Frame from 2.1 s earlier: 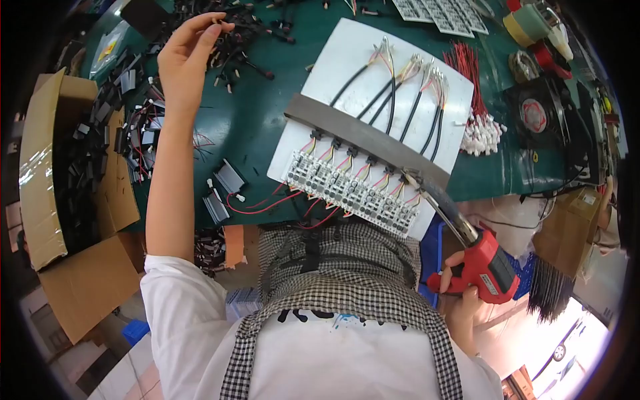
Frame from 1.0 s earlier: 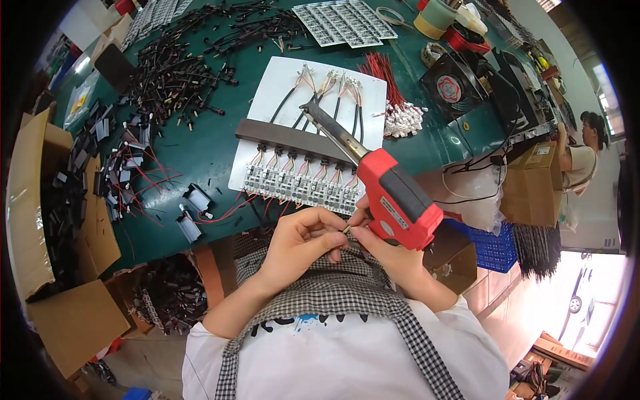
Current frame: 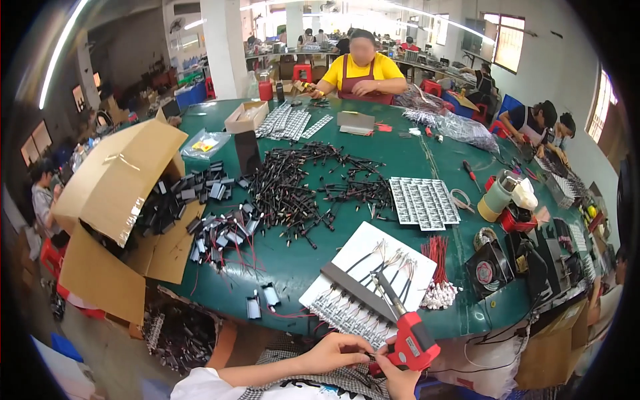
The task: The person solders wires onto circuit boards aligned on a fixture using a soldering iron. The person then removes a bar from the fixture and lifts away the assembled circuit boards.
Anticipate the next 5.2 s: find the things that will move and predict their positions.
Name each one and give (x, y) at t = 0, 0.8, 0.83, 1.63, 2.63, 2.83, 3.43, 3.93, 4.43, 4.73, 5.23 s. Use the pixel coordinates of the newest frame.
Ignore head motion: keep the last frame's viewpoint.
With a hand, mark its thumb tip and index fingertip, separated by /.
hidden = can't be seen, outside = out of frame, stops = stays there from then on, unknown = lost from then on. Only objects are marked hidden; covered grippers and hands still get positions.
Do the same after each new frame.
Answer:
red soldering gun: (410, 335) (413, 339) (412, 339) (438, 357) outside outside outside outside outside outside outside
short black connector cable: (368, 355) (379, 362) (379, 362) hidden (339, 343) stops
left hand: (367, 359)/(374, 353) (376, 364)/(381, 359) (376, 364)/(381, 360) (343, 357)/(355, 349) (332, 350)/(346, 340) (333, 350)/(346, 341) (334, 350)/(345, 341) (334, 354)/(346, 342) (339, 352)/(347, 341) stops
right hand: (377, 356)/(394, 337) (381, 360)/(389, 344) (380, 361)/(389, 344) (406, 372)/(411, 363) outside/(406, 398) outside/(406, 394) outside/(404, 396) outside outside/(407, 398) outside outside/(404, 397)

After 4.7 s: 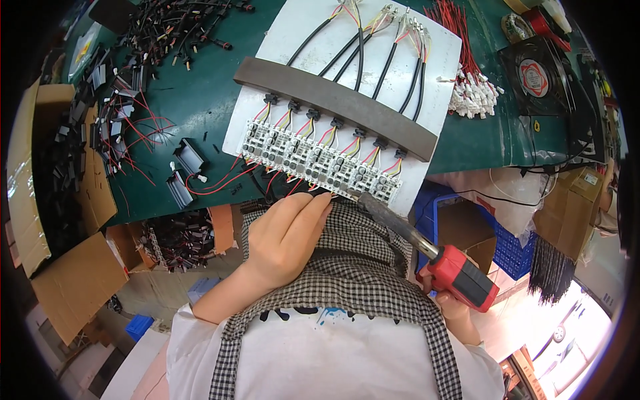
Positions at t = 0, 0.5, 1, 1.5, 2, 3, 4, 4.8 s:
red soldering gun: (453, 269) (449, 267) (441, 264) (452, 266) (444, 268) (455, 269) (446, 270) (449, 269)
short black connector cable: (319, 193) (320, 193) (320, 193) (322, 198) (322, 196) (327, 206) (321, 196) (322, 195)
left hand: (321, 205)/(322, 193) (318, 207)/(322, 196) (317, 208)/(321, 198) (315, 221)/(328, 200) (322, 218)/(328, 198) (330, 209)/(331, 193) (324, 209)/(328, 200) (325, 211)/(330, 198)
right hand: (419, 290)/(428, 263) (419, 299)/(428, 256) (414, 297)/(423, 249) (419, 292)/(427, 262) (415, 300)/(429, 254) (421, 289)/(431, 260) (417, 302)/(430, 255) unknown

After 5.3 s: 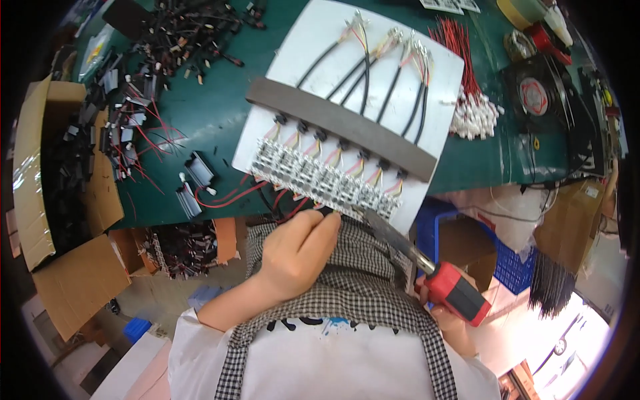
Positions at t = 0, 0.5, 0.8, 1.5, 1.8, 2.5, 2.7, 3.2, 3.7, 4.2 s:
red soldering gun: (449, 284) (451, 280) (450, 281) (449, 283) (442, 284) (446, 285) (450, 283) (460, 278) (470, 273) (471, 262)
short black connector cable: (325, 211) (327, 207) (327, 208) (326, 210) (326, 212) (328, 211) (330, 218) (335, 236) (340, 253) (340, 262)
left hand: (329, 222)/(332, 213) (334, 221)/(336, 212) (332, 222)/(333, 211) (331, 225)/(336, 213) (331, 224)/(336, 214) (330, 230)/(337, 213) (335, 222)/(338, 212) (324, 202)/(316, 201) (333, 224)/(342, 221) (329, 234)/(336, 225)
right hand: (418, 315)/(431, 269) (423, 307)/(431, 267) (418, 301)/(424, 279) (419, 299)/(430, 274) (413, 312)/(429, 269) (418, 311)/(430, 270) (415, 308)/(430, 271) (434, 310)/(428, 272) (450, 310)/(442, 259) (452, 295)/(441, 264)

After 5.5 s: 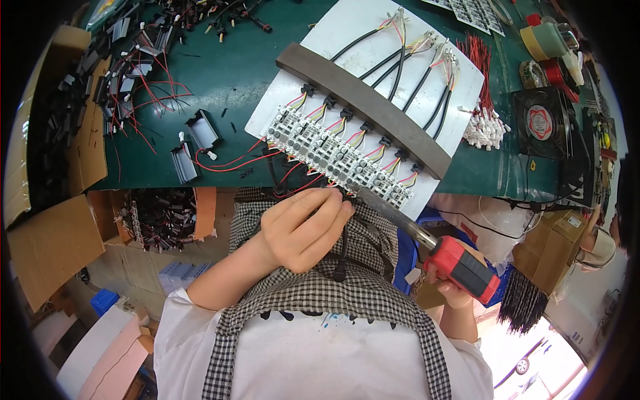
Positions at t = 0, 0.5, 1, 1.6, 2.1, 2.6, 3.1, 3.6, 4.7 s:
red soldering gun: (452, 260) (467, 257) (469, 262) (474, 258) (476, 251) (478, 249) (479, 249) (476, 248) (442, 272)
short black connector cable: (344, 243) (343, 241) (337, 237) hidden hidden hidden (340, 211) (340, 211) hidden
black housing with red wires: hidden hidden hidden hidden hidden hidden (171, 57) (182, 33) hidden
left hand: (342, 208)/(340, 203) (341, 209)/(341, 202) (335, 209)/(340, 198) (317, 215)/(330, 211) (178, 94)/(178, 77) (167, 75)/(172, 65) (179, 26)/(185, 15) outside (331, 202)/(324, 205)
right hand: (428, 291)/(436, 243) (449, 296)/(440, 245) (451, 298)/(444, 248) (463, 288)/(456, 246) (462, 282)/(454, 240) (466, 279)/(456, 240) (465, 280)/(462, 234) (462, 279)/(461, 231) (422, 294)/(416, 276)

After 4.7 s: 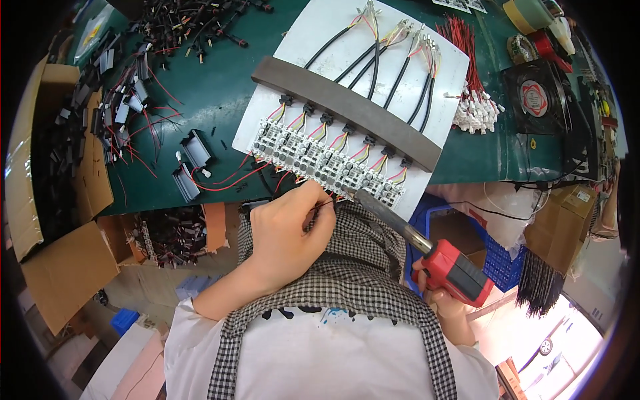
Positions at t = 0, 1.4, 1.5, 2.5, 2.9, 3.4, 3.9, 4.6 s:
red soldering gun: (447, 264) (453, 261) (457, 261) (440, 263) (443, 264) (456, 259) (471, 249) (471, 248)
left hand: (326, 206)/(319, 209) (329, 205)/(319, 203) (328, 214)/(320, 207) (327, 203)/(318, 204) (324, 203)/(318, 202) (326, 202)/(318, 203) (313, 193)/(307, 190) (175, 47)/(178, 34)
right hand: (427, 288)/(421, 270) (435, 295)/(420, 256) (440, 296)/(425, 252) (412, 295)/(423, 252) (420, 291)/(424, 253) (431, 296)/(426, 253) (457, 284)/(448, 237) (457, 283)/(449, 237)

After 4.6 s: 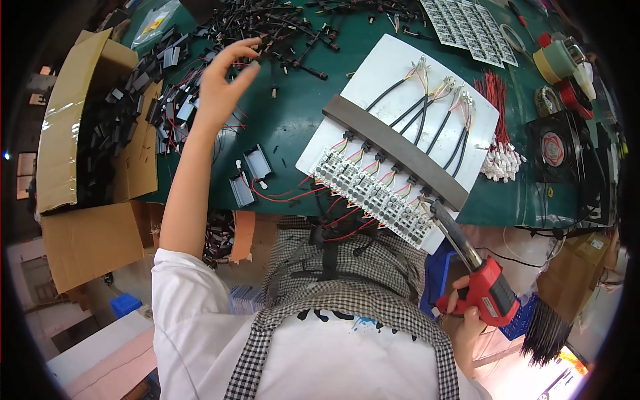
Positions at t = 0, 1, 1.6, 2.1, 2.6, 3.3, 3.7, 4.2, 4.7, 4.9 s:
red soldering gun: (486, 284) (472, 310) (460, 313) (459, 314) (465, 314) (465, 311) (464, 313) (461, 314) (455, 312) (454, 312)
left hand: (251, 63)/(256, 52) (371, 252)/(385, 237) (373, 250)/(386, 234) (375, 249)/(387, 233) (375, 246)/(386, 234) (380, 247)/(386, 231) (368, 250)/(388, 231) stops
right hand: (470, 313)/(468, 274) (454, 334)/(450, 305) (433, 337)/(449, 297) (431, 336)/(448, 298) (436, 332)/(449, 301) (436, 320)/(443, 307) (434, 321)/(443, 307) (436, 336)/(450, 300) (429, 336)/(447, 296) (428, 334)/(447, 295)

